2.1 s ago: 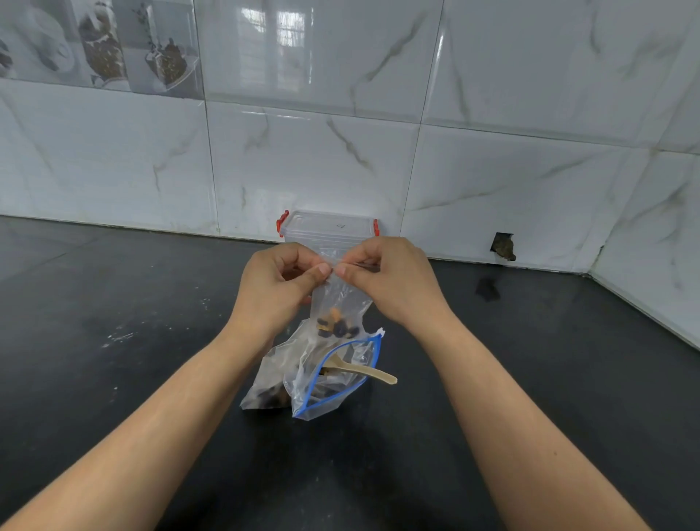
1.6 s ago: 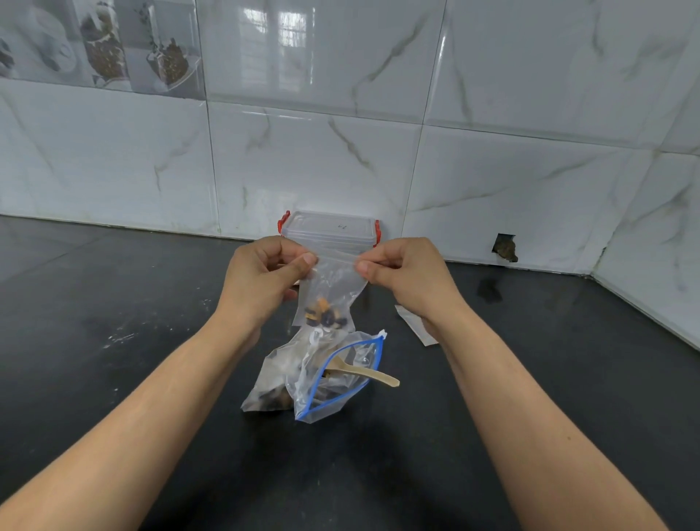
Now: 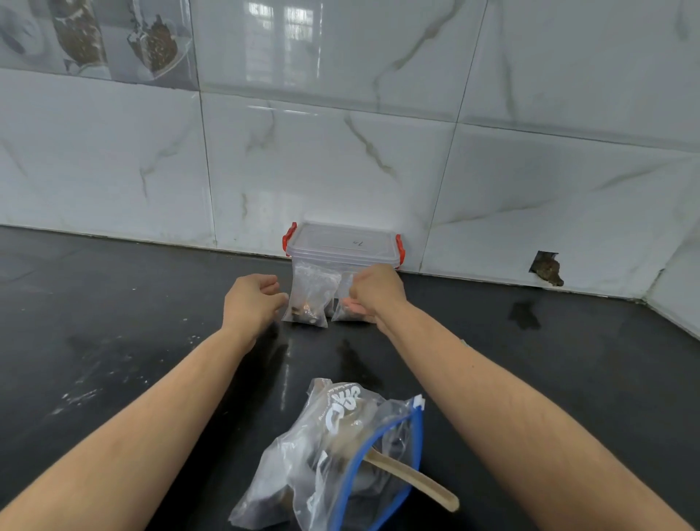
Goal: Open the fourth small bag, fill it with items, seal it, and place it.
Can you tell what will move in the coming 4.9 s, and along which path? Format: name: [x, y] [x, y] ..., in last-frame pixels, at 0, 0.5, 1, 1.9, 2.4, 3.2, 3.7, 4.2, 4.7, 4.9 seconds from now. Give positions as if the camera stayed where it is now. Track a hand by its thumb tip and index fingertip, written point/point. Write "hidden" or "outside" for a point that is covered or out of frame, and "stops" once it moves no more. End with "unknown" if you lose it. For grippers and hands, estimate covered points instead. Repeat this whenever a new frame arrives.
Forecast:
small clear zip bag: hidden [444, 365] [422, 338] [388, 370] [379, 386] [370, 363] [289, 421] [298, 423] [305, 406] [328, 416]
large bag with blue zipper: [334, 460] [334, 460] [334, 460] [334, 460] [334, 460] [334, 460] [311, 453] [308, 459] [313, 468] [327, 477]
wooden spoon: [396, 469] [396, 469] [396, 469] [396, 469] [396, 469] [396, 469] [375, 434] [369, 442] [366, 458] [375, 473]
left hand: [284, 299]/[278, 281] [321, 321]/[326, 306] [388, 302]/[390, 312] [386, 318]/[385, 318] [374, 337]/[369, 332] [365, 344]/[350, 271] [317, 435]/[286, 379] [320, 431]/[307, 428] [329, 430]/[336, 424] [342, 454]/[359, 415]
right hand: [354, 293]/[351, 288] [452, 378]/[463, 368] [445, 336]/[428, 320] [394, 328]/[386, 362] [400, 330]/[399, 317] [401, 357]/[416, 362] [412, 451]/[387, 440] [406, 442]/[403, 458] [393, 468]/[389, 484] [396, 475]/[408, 513]

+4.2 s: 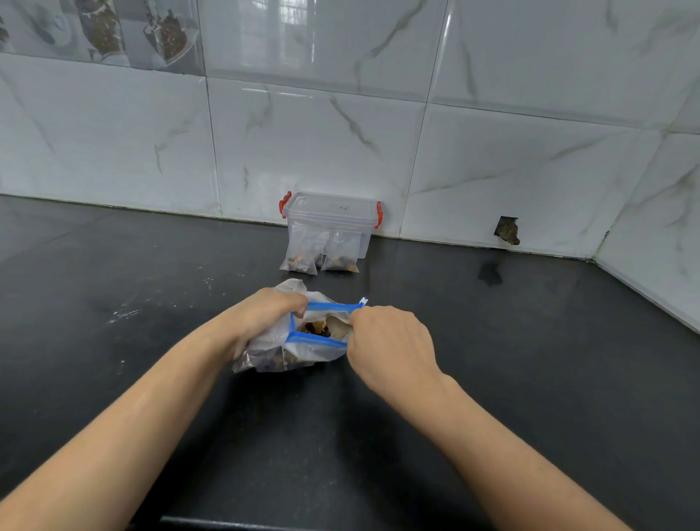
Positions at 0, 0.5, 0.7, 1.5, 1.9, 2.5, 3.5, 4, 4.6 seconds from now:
small clear zip bag: [290, 291] [294, 288] [310, 297] [299, 304] [296, 300] [287, 293] [311, 320] [284, 300] [286, 296]
large bag with blue zipper: [299, 334] [302, 343] [312, 350] [320, 352] [318, 353] [317, 353] [312, 365] [302, 349] [309, 347]
wooden spoon: [341, 327] [341, 346] [346, 351] [374, 350] [369, 293] [312, 274] [336, 325] [346, 345] [336, 356]
left hand: [306, 311]/[297, 315] [313, 316]/[318, 316] [321, 328]/[336, 314] [316, 331]/[321, 279] [336, 319]/[320, 264] [324, 306]/[305, 254] [345, 351]/[327, 296] [307, 318]/[308, 284] [315, 321]/[317, 277]
right hand: [366, 325]/[363, 333] [359, 348]/[357, 361] [361, 352]/[367, 369] [404, 342]/[393, 359] [406, 284]/[387, 299] [325, 255]/[321, 269] [354, 319]/[358, 337] [370, 333]/[370, 349] [349, 345]/[343, 361]

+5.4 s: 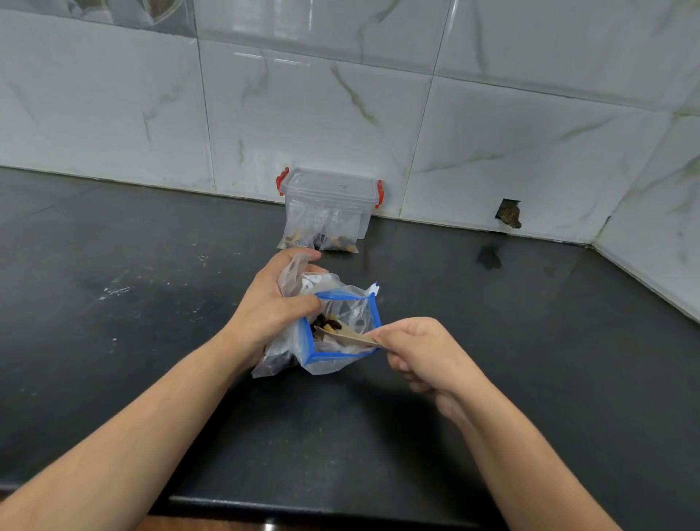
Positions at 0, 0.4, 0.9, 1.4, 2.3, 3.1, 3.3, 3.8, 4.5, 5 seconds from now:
small clear zip bag: [292, 277] [292, 274] [295, 271] [283, 273] [287, 289] [292, 283] [285, 278] [268, 263] [268, 261] [235, 256]
large bag with blue zipper: [317, 328] [312, 326] [314, 330] [312, 325] [303, 332] [321, 324] [313, 308] [299, 302] [297, 314] [297, 314]
wooden spoon: [352, 336] [378, 305] [313, 274] [377, 280] [339, 329] [366, 324] [373, 308] [368, 282] [309, 236] [338, 286]
left hand: [321, 307]/[325, 257] [328, 297]/[307, 239] [331, 292]/[305, 234] [333, 298]/[296, 234] [305, 308]/[315, 269] [325, 305]/[310, 243] [315, 278]/[284, 250] [303, 263]/[255, 215] [312, 263]/[249, 201] [222, 208]/[256, 223]
right hand: [373, 333]/[358, 347] [401, 302]/[387, 314] [331, 264]/[335, 281] [403, 265]/[400, 277] [362, 308]/[368, 324] [386, 317]/[387, 334] [399, 302]/[393, 315] [391, 277]/[383, 290] [334, 228]/[327, 240] [359, 279]/[354, 289]

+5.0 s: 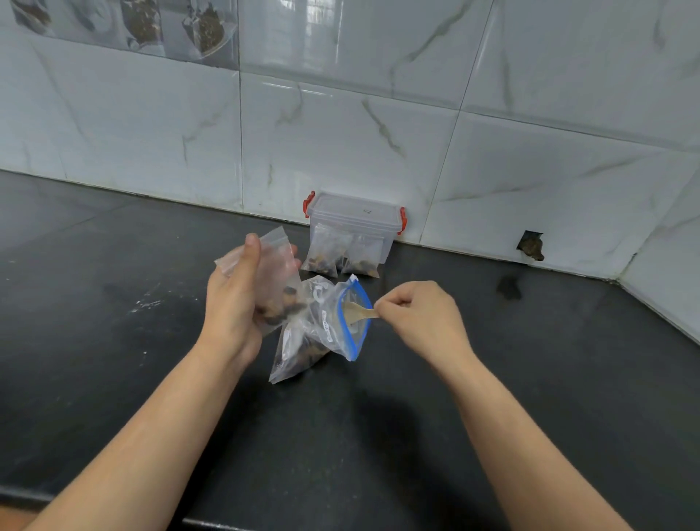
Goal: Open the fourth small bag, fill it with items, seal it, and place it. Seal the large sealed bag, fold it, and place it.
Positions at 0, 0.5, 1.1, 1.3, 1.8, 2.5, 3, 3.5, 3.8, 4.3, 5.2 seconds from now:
small clear zip bag: [268, 279] [352, 298] [393, 299] [392, 301] [399, 308] [392, 310] [393, 295] [373, 250] [368, 252] [375, 248] [375, 248]
large bag with blue zipper: [317, 326] [317, 326] [317, 326] [317, 326] [317, 326] [317, 326] [317, 326] [317, 326] [317, 326] [317, 326] [336, 321]
wooden spoon: [364, 313] [366, 321] [366, 321] [366, 321] [366, 321] [366, 321] [366, 321] [366, 321] [366, 321] [366, 321] [394, 299]
left hand: [260, 233]/[289, 248] [371, 257]/[366, 270] [382, 274]/[387, 273] [378, 273]/[384, 276] [387, 276]/[391, 281] [379, 277]/[383, 278] [372, 259]/[382, 261] [354, 229]/[354, 232] [344, 242]/[344, 237] [351, 253]/[355, 253] [373, 360]/[349, 286]
right hand: [385, 307]/[379, 317] [391, 268]/[384, 264] [420, 276]/[412, 278] [412, 279]/[408, 279] [405, 286]/[405, 280] [410, 287]/[407, 282] [402, 293]/[398, 292] [387, 249]/[380, 255] [381, 251]/[375, 258] [387, 262]/[384, 273] [421, 315]/[414, 310]

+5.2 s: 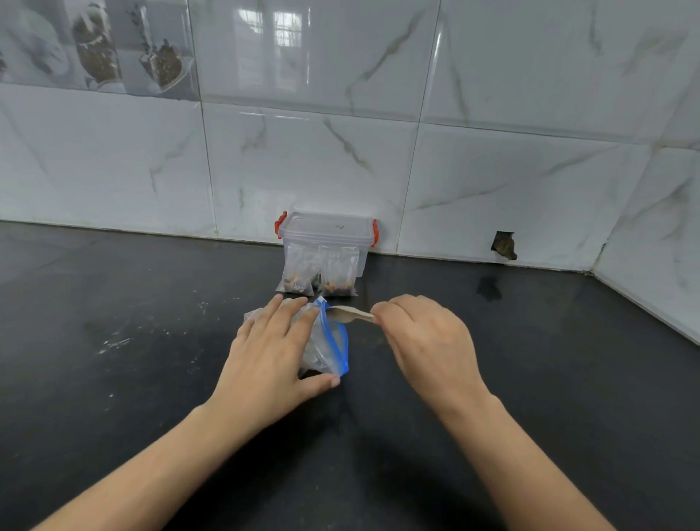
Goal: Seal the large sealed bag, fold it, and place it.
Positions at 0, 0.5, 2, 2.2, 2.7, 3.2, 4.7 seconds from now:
large bag with blue zipper: [310, 342] [290, 323] [343, 278] [357, 273] [375, 263] [404, 292] [362, 340]
wooden spoon: [361, 315] [394, 317] [443, 182] [437, 185] [495, 176] [473, 162] [463, 305]
left hand: [343, 380]/[318, 306] [333, 352]/[323, 344] [318, 288]/[306, 285] [365, 294]/[324, 277] [322, 327]/[327, 321] [359, 299]/[336, 247] [308, 364]/[319, 344]
right hand: [391, 328]/[382, 324] [407, 348]/[394, 340] [412, 197]/[407, 214] [417, 201]/[416, 221] [465, 189]/[459, 200] [418, 189]/[410, 202] [435, 306]/[424, 316]

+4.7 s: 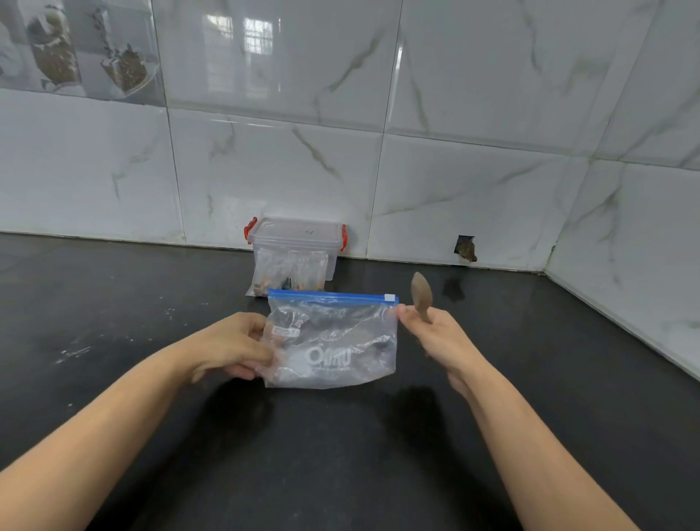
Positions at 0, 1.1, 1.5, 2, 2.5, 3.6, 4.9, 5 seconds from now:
large bag with blue zipper: [331, 340] [307, 371] [310, 371] [328, 374] [326, 383] [417, 345] stops
wooden spoon: [422, 302] [389, 329] [397, 320] [387, 329] [337, 408] [420, 367] [434, 351] [434, 351]
left hand: [276, 363]/[288, 345] [364, 327]/[357, 335] [326, 322]/[318, 332] [271, 305]/[275, 293] [334, 408]/[325, 341] [394, 308]/[389, 285] [381, 330]/[359, 296] [377, 329]/[356, 297]
right hand: [397, 304]/[387, 314] [364, 329]/[357, 347] [376, 325]/[371, 343] [391, 319]/[392, 321] [337, 394]/[324, 346] [437, 368]/[436, 337] [458, 341]/[465, 363] [455, 339]/[463, 356]

